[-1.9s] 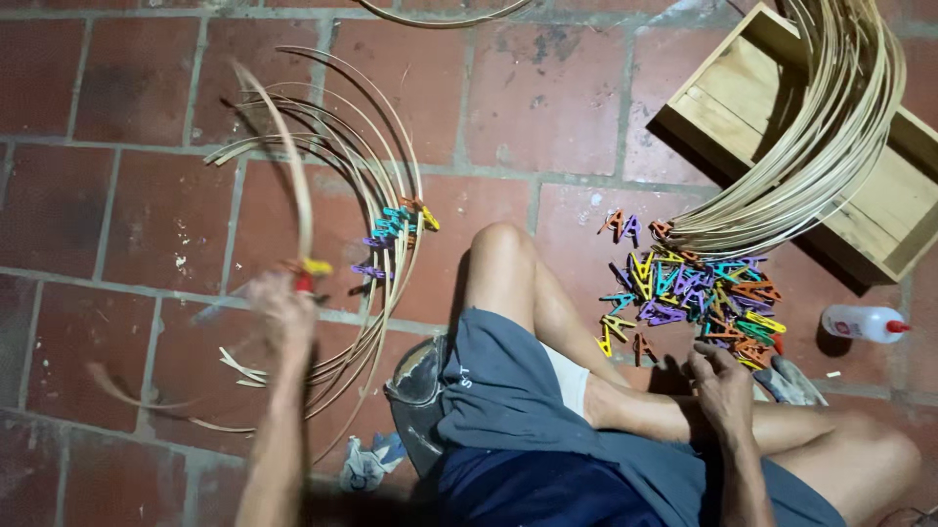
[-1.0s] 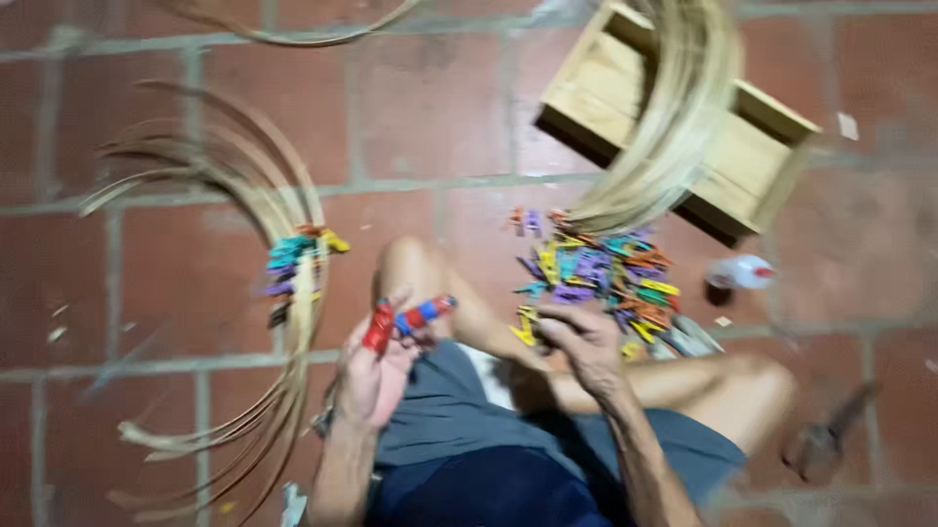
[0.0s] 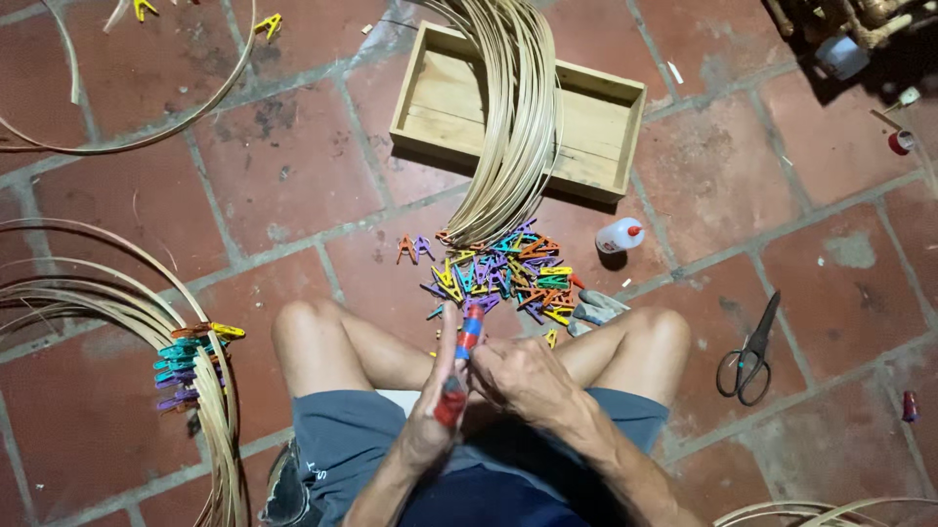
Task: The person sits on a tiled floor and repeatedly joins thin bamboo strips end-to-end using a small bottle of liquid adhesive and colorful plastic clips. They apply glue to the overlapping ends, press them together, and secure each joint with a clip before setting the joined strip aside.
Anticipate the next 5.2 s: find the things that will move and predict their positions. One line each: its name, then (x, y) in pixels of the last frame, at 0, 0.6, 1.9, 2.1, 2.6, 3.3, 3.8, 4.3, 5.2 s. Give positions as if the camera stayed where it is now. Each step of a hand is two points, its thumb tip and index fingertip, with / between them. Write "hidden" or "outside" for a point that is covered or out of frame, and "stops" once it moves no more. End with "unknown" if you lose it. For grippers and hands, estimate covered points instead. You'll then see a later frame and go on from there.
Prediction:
thin bamboo strip: hidden (559, 133) (580, 120) (584, 136) (639, 127) (481, 130) (538, 49) (477, 134) (496, 133)
thin bamboo strip: hidden hidden hidden hidden (590, 117) (356, 240) (321, 342) (387, 294) (394, 297)
left hand: (470, 374)/(444, 307) (405, 344)/(425, 332) (397, 356)/(412, 341) (396, 355)/(411, 342) (408, 347)/(424, 333) (213, 27)/(244, 27) (192, 187)/(221, 135) (411, 343)/(406, 290) (429, 327)/(432, 285)
right hand: (481, 373)/(483, 361) (546, 172)/(542, 182) (545, 181)/(547, 191) (543, 199)/(541, 202) (567, 182)/(562, 179) (493, 337)/(483, 330) (505, 195)/(495, 205) (463, 112)/(438, 123) (464, 203)/(442, 188)

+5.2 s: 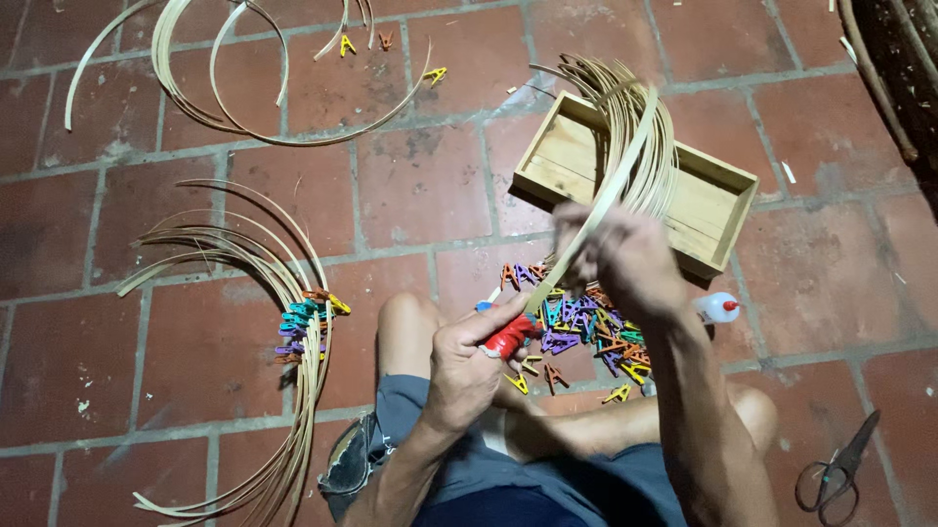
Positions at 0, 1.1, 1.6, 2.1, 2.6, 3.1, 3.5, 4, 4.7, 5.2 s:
thin bamboo strip: (619, 179) (469, 204) (465, 208) (497, 198) (510, 202) (515, 204) (514, 202) (490, 212) (527, 193) (558, 196)
thin bamboo strip: (491, 300) (510, 396) (521, 404) (522, 407) (520, 410) (522, 411) (523, 411) (528, 409) (527, 413) (534, 420)
glue bottle with red nozzle: (715, 309) (715, 309) (699, 290) (667, 296) (626, 297) (629, 298) (655, 299) (700, 291) (693, 274) (693, 274)
yellow plastic clip: hidden hidden hidden hidden hidden hidden hidden hidden (621, 300) (592, 368)
left hand: (515, 334)/(527, 297) (505, 356)/(497, 313) (505, 362)/(493, 316) (533, 364)/(521, 317) (544, 365)/(529, 313) (550, 364)/(534, 313) (548, 363)/(533, 311) (511, 377)/(505, 332) (535, 376)/(536, 338) (554, 391)/(554, 346)
right hand: (580, 230)/(559, 215) (649, 290)/(667, 280) (684, 273)/(720, 274) (655, 319)/(683, 265) (634, 302)/(625, 260) (642, 297)/(621, 260) (645, 311)/(655, 259) (685, 289)/(716, 278) (638, 310)/(641, 299) (612, 376)/(615, 343)

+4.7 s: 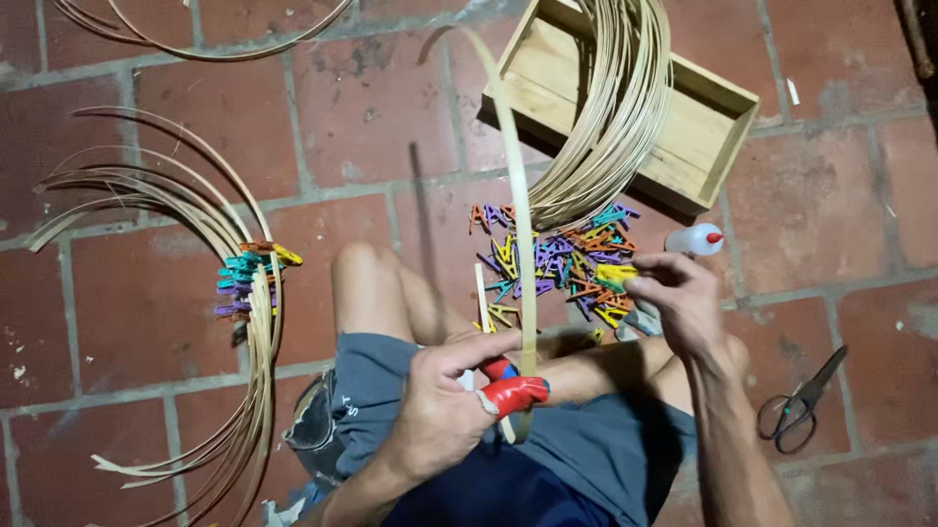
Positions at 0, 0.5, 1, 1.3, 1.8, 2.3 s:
thin bamboo strip: (516, 168) (554, 175) (448, 146) (343, 129) (555, 157) (643, 146)
thin bamboo strip: (510, 433) (518, 444) (511, 390) (470, 292) (431, 285) (419, 328)
yellow plastic clip: (616, 275) (584, 377) (520, 327) (489, 308) (556, 329) (562, 374)
green plastic clip: hidden hidden hidden (612, 295) (643, 257) hidden
left hand: (520, 391)/(522, 342) (540, 411)/(543, 356) (432, 390)/(450, 324) (457, 371)/(438, 295) (515, 362)/(515, 317) (523, 390)/(529, 358)
right hand: (633, 288)/(637, 274) (605, 389)/(611, 350) (658, 279)/(655, 275) (620, 298)/(628, 308) (677, 272)/(673, 244) (476, 331)/(465, 300)

